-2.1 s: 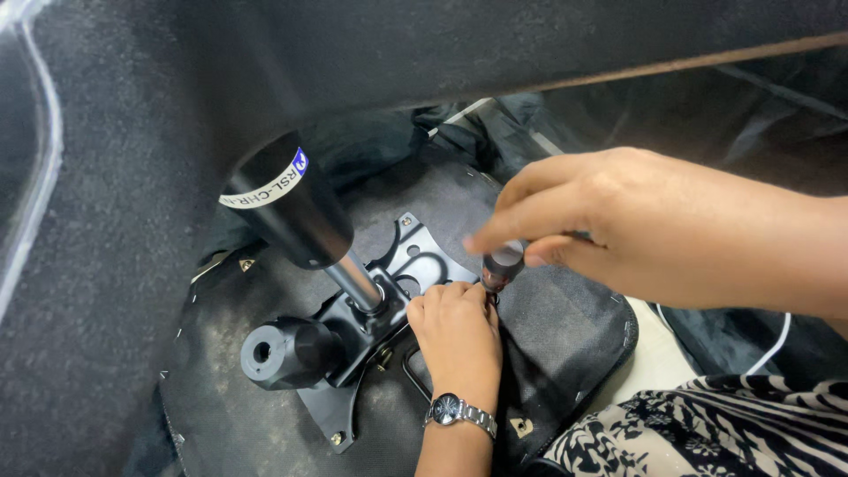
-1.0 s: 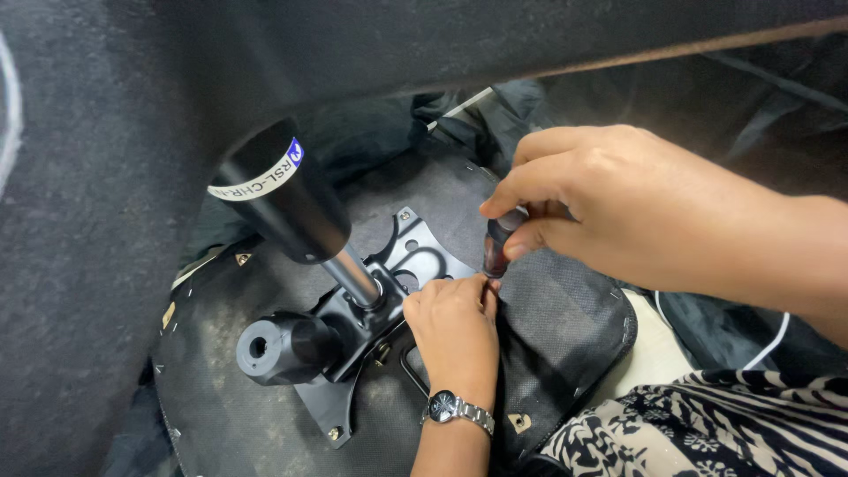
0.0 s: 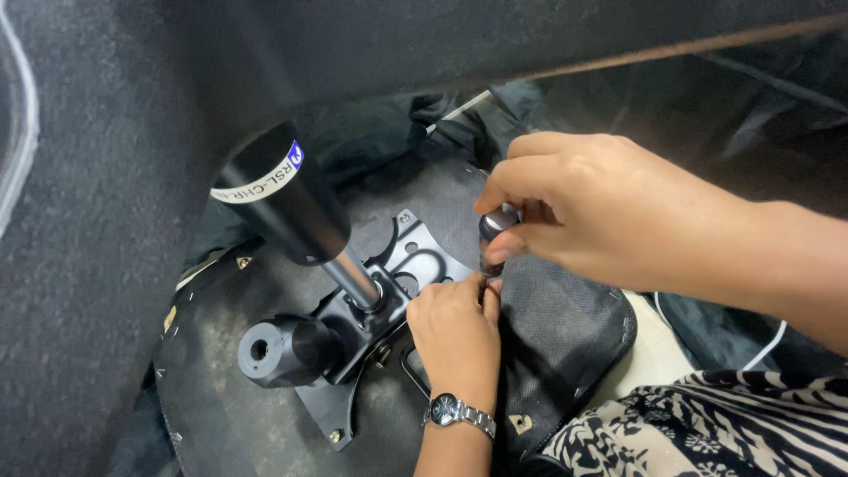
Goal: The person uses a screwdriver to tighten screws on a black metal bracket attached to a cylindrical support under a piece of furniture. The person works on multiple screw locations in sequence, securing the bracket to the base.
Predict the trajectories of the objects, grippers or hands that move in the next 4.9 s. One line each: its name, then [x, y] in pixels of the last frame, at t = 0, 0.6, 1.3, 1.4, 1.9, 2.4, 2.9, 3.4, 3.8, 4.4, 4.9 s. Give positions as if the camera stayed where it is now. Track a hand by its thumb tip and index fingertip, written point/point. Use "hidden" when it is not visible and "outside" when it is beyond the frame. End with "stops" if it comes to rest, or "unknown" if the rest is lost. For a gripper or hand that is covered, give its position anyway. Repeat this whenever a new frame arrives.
red and black screwdriver: [493, 248] [502, 265] [506, 249] [507, 246] [508, 250] [513, 258] [507, 247] [504, 257] [510, 244] [521, 269] [508, 242]
right hand: [487, 258]/[490, 208] [519, 288]/[484, 261] [490, 264]/[551, 225] [494, 272]/[523, 218] [491, 283]/[499, 239] [527, 282]/[497, 249] [486, 255]/[553, 222] [522, 276]/[500, 246] [488, 268]/[538, 229] [538, 303]/[513, 285] [503, 269]/[537, 228]

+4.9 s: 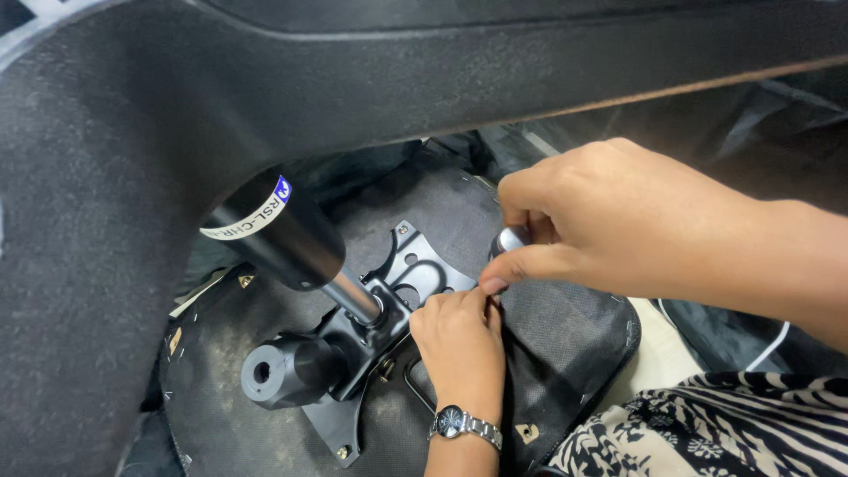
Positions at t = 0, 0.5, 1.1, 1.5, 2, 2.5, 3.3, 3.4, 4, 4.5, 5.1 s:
red and black screwdriver: [504, 254] [498, 270] [496, 267] [496, 265] [494, 260] [487, 265] [480, 261] [480, 258] [481, 264] [487, 260] [487, 256]
right hand: [500, 283]/[533, 238] [521, 276]/[494, 250] [490, 291]/[448, 259] [531, 258]/[494, 243] [485, 283]/[491, 224] [491, 273]/[496, 225] [495, 246]/[471, 225] [487, 256]/[471, 222] [491, 275]/[461, 238] [467, 261]/[509, 213] [482, 266]/[496, 215]

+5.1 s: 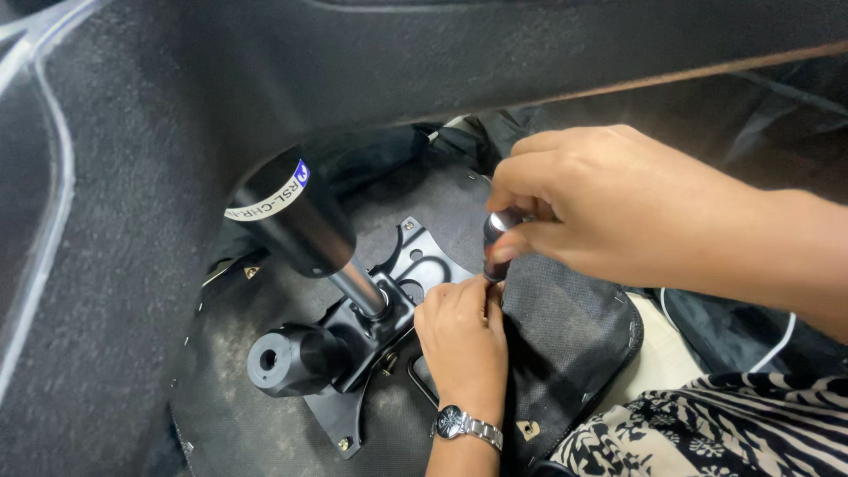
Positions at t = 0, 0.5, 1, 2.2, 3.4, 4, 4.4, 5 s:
red and black screwdriver: [497, 252] [498, 256] [500, 259] [506, 259] [463, 263] [343, 413] [329, 428] [312, 435]
left hand: [498, 289]/[488, 282] [496, 294]/[488, 282] [501, 293]/[489, 289] [491, 309]/[490, 294] [447, 351]/[421, 332] [359, 437]/[337, 434] [356, 438]/[362, 421] [357, 438]/[348, 435]
right hand: [492, 261]/[507, 213] [512, 253]/[483, 232] [480, 273]/[504, 224] [481, 285]/[519, 242] [490, 226]/[469, 187] [367, 406]/[336, 382] [343, 421]/[322, 402] [313, 428]/[266, 415]

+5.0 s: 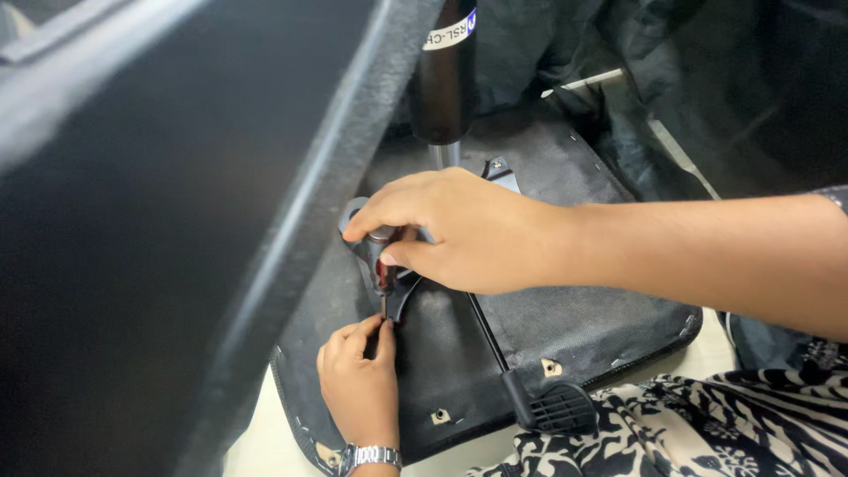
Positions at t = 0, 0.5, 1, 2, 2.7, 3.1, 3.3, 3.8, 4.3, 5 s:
red and black screwdriver: [383, 268] [373, 275] [366, 276] [367, 274] [366, 263] [357, 282] [355, 280] [362, 276] stops
right hand: [387, 260]/[351, 237] [351, 271]/[343, 232] [362, 248]/[322, 253] [369, 256]/[326, 254] [356, 268]/[350, 235] [366, 269]/[316, 264] [350, 283]/[319, 262] [365, 270]/[319, 266] [352, 296]/[369, 262] [353, 291]/[372, 253]

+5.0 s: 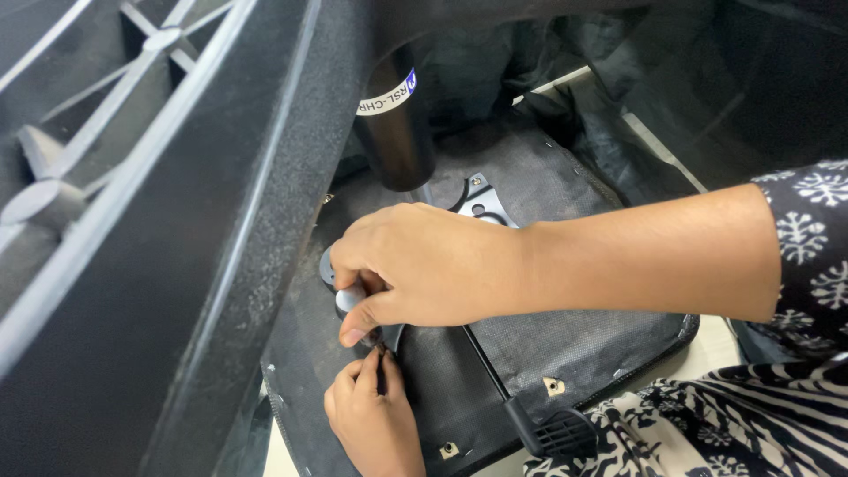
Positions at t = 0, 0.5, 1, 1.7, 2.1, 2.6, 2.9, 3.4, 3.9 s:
red and black screwdriver: [359, 319] [365, 338] [354, 320] [362, 311] [361, 333] [355, 318] [356, 311] [356, 314] [364, 321]
right hand: [351, 339]/[365, 296] [379, 340]/[328, 339] [354, 342]/[360, 302] [354, 337]/[375, 294] [374, 348]/[325, 341] [354, 330]/[352, 296] [363, 332]/[343, 289] [356, 328]/[346, 295] [371, 330]/[328, 302]

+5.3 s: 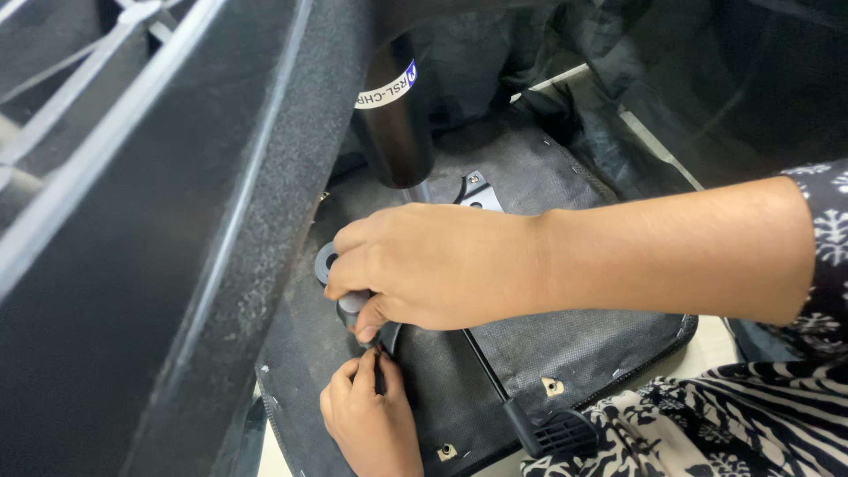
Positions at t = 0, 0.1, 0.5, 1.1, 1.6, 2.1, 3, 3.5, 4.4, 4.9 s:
red and black screwdriver: [359, 319] [360, 316] [375, 297] [372, 303] [366, 312] [358, 343] [370, 311] [364, 324] [414, 300] [404, 310]
left hand: [381, 358]/[370, 348] [382, 358]/[369, 348] [382, 357]/[370, 350] [383, 359]/[370, 350] [384, 358]/[371, 349] [385, 361]/[375, 351] [386, 359]/[371, 354] [386, 360]/[372, 353] [391, 357]/[382, 351] [390, 358]/[381, 362]
right hand: [358, 344]/[340, 303] [357, 343]/[362, 294] [370, 330]/[397, 280] [373, 330]/[363, 287] [348, 351]/[393, 290] [379, 345]/[333, 348] [372, 341]/[365, 294] [366, 333]/[336, 313] [448, 314]/[446, 287] [441, 322]/[433, 298]

